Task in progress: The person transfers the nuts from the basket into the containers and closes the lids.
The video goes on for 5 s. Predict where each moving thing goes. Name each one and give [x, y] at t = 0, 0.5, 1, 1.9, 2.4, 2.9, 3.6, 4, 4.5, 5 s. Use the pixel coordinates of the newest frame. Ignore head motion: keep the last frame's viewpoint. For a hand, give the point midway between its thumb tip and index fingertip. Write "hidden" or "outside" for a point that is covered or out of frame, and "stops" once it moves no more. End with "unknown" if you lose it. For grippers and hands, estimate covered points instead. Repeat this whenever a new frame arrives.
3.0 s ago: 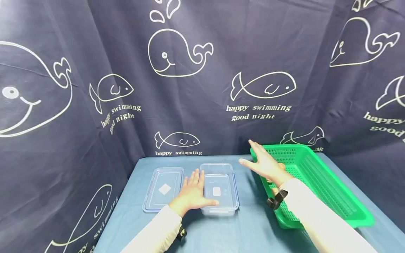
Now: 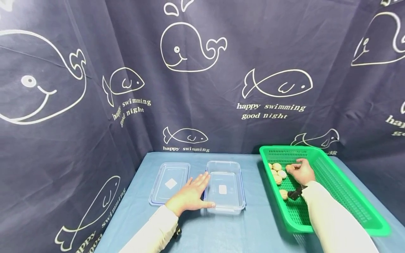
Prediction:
brown walnut: [290, 169] [289, 165] [289, 161] [281, 152] [270, 148] [259, 148] [240, 152] [231, 155] [223, 161] [218, 167]
right hand: [297, 164] [297, 161] [297, 156] [287, 149] [274, 145] [263, 146] [244, 150] [236, 153] [226, 159] [221, 165]

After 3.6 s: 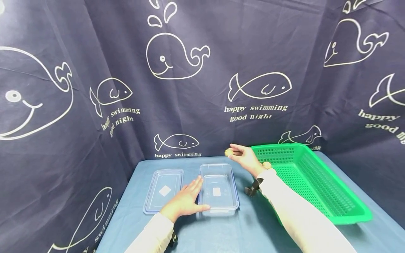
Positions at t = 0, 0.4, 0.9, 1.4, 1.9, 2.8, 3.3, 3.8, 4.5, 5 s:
brown walnut: [229, 153] [221, 156] [214, 163] [209, 169] [209, 171] [207, 178] stops
right hand: [233, 150] [226, 154] [217, 160] [213, 167] [213, 170] [214, 165] [232, 148] [254, 143] [271, 151] [273, 157]

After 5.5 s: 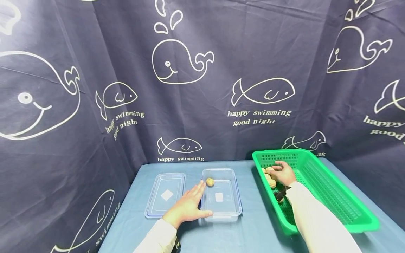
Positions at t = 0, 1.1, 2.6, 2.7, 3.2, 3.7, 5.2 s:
tan walnut: [270, 171] [270, 162] [249, 155] [248, 155] [238, 157] [228, 161] [215, 172]
right hand: [276, 167] [275, 158] [255, 150] [253, 151] [244, 153] [234, 158] [219, 168]

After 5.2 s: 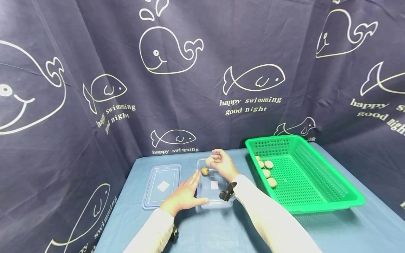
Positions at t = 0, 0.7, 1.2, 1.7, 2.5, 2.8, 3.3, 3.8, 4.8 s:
tan walnut: [209, 162] [206, 167] [205, 171] [205, 174] [204, 175] stops
right hand: [213, 158] [211, 163] [208, 167] [207, 172] [205, 174] [205, 173] [205, 173] [221, 152] [265, 144]

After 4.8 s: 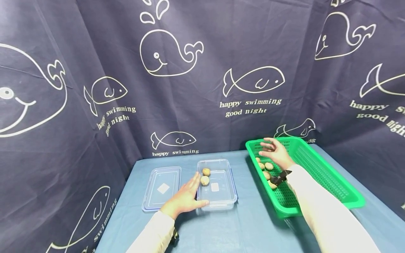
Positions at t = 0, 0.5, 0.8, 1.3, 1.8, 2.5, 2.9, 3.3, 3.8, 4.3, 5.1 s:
pale walnut: [269, 166] [269, 166] [269, 166] [269, 165] [268, 157] [261, 150] [254, 147] [245, 147] [234, 150] [226, 154] [213, 161]
right hand: [266, 145] [273, 155] [273, 158] [274, 161] [273, 153] [266, 144] [259, 142] [250, 143] [239, 146] [230, 149] [218, 157]

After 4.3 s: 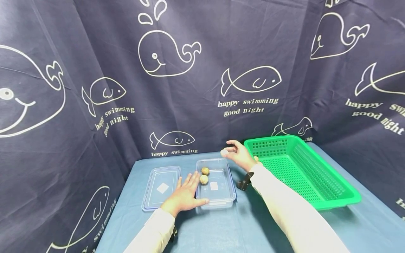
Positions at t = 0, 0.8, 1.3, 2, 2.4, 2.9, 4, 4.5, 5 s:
pale walnut: [225, 153] [212, 160] [208, 163] [204, 168] [204, 169] [205, 178] stops
right hand: [229, 149] [216, 157] [212, 160] [208, 164] [207, 166] [207, 165] [249, 135] [262, 141] [264, 146]

